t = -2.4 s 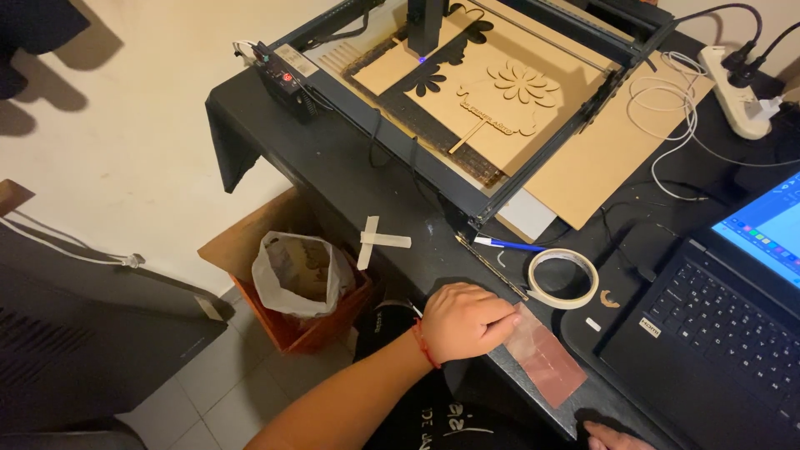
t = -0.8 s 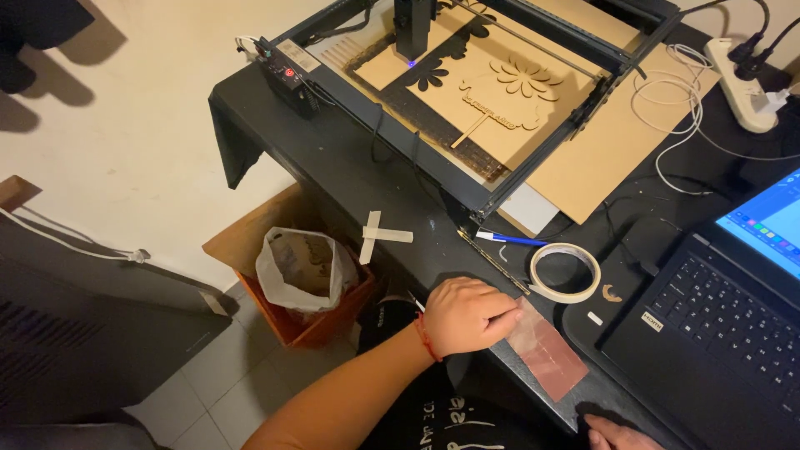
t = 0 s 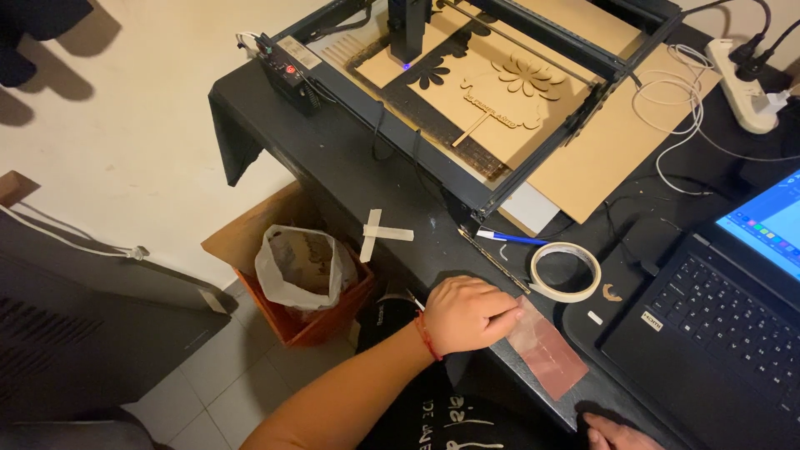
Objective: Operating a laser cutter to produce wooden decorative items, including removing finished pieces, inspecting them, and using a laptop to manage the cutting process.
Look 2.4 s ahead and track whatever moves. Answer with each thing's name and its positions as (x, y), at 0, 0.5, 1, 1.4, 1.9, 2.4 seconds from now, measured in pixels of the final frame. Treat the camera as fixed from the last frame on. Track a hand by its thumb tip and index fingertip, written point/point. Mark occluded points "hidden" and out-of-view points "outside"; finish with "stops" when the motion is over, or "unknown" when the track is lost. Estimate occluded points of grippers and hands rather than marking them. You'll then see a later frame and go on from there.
left hand: (519, 308)/(504, 316) (521, 309)/(505, 316) (520, 308)/(501, 318) (520, 307)/(493, 320) (586, 449)/(608, 432) outside/(620, 449)
right hand: (592, 434)/(584, 413) (596, 435)/(586, 413) (605, 444)/(585, 417) (623, 437)/outside (567, 449)/(569, 394) (570, 449)/(587, 384)

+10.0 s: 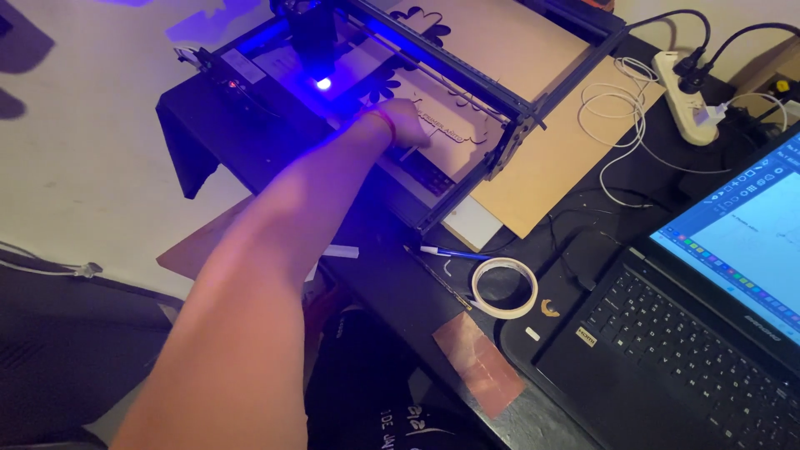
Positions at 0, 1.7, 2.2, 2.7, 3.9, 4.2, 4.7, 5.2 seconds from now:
wooden flower cake topper: (450, 112) (419, 104) (376, 172) (419, 314) outside outside outside outside
left hand: (429, 142)/(409, 130) (373, 139)/(359, 150) (303, 215)/(282, 227) (283, 371)/(255, 364) outside/(473, 437) outside outside outside

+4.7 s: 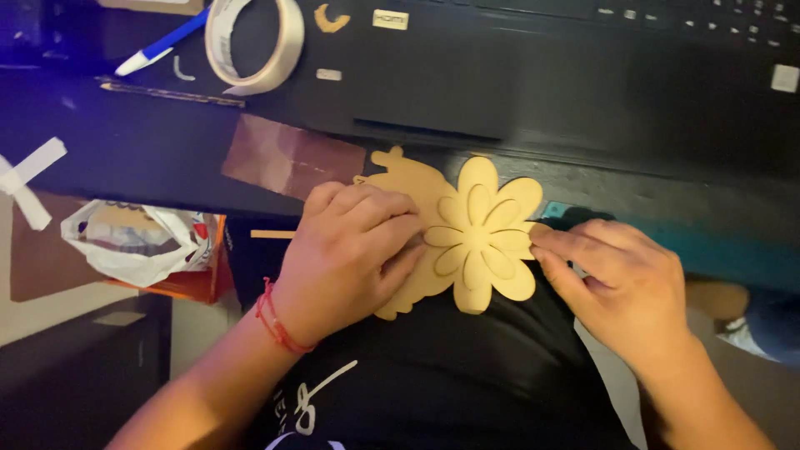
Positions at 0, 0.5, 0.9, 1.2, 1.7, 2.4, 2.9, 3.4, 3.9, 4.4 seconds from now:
left hand: (425, 236)/(418, 229) (413, 238)/(408, 236) (421, 239)/(414, 235) (422, 235)/(417, 235) (426, 233)/(422, 234) (426, 234)/(419, 235) (429, 235)/(419, 236) (425, 237)/(420, 233) (405, 240)/(410, 235) (403, 237)/(403, 244)

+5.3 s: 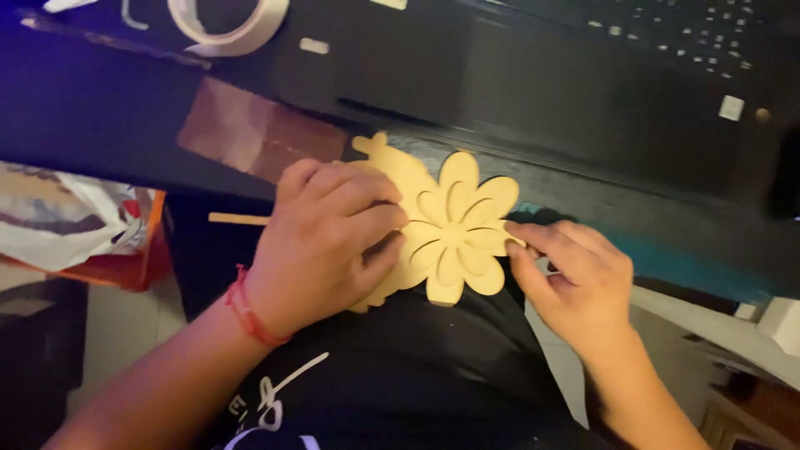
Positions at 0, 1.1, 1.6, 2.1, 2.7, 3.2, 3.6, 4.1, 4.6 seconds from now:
left hand: (404, 228)/(399, 231) (410, 226)/(408, 222) (398, 228)/(399, 214) (396, 230)/(395, 219) (375, 228)/(375, 222) (355, 241)/(355, 242) (366, 231)/(366, 239) (375, 234)/(378, 237) (382, 230)/(382, 235)
right hand: (514, 239)/(512, 235) (536, 243)/(523, 234) (531, 242)/(520, 238) (524, 247)/(514, 241) (519, 251)/(513, 237) (511, 247)/(506, 235) (505, 250)/(501, 241) (505, 245)/(501, 243) (507, 239)/(502, 240)

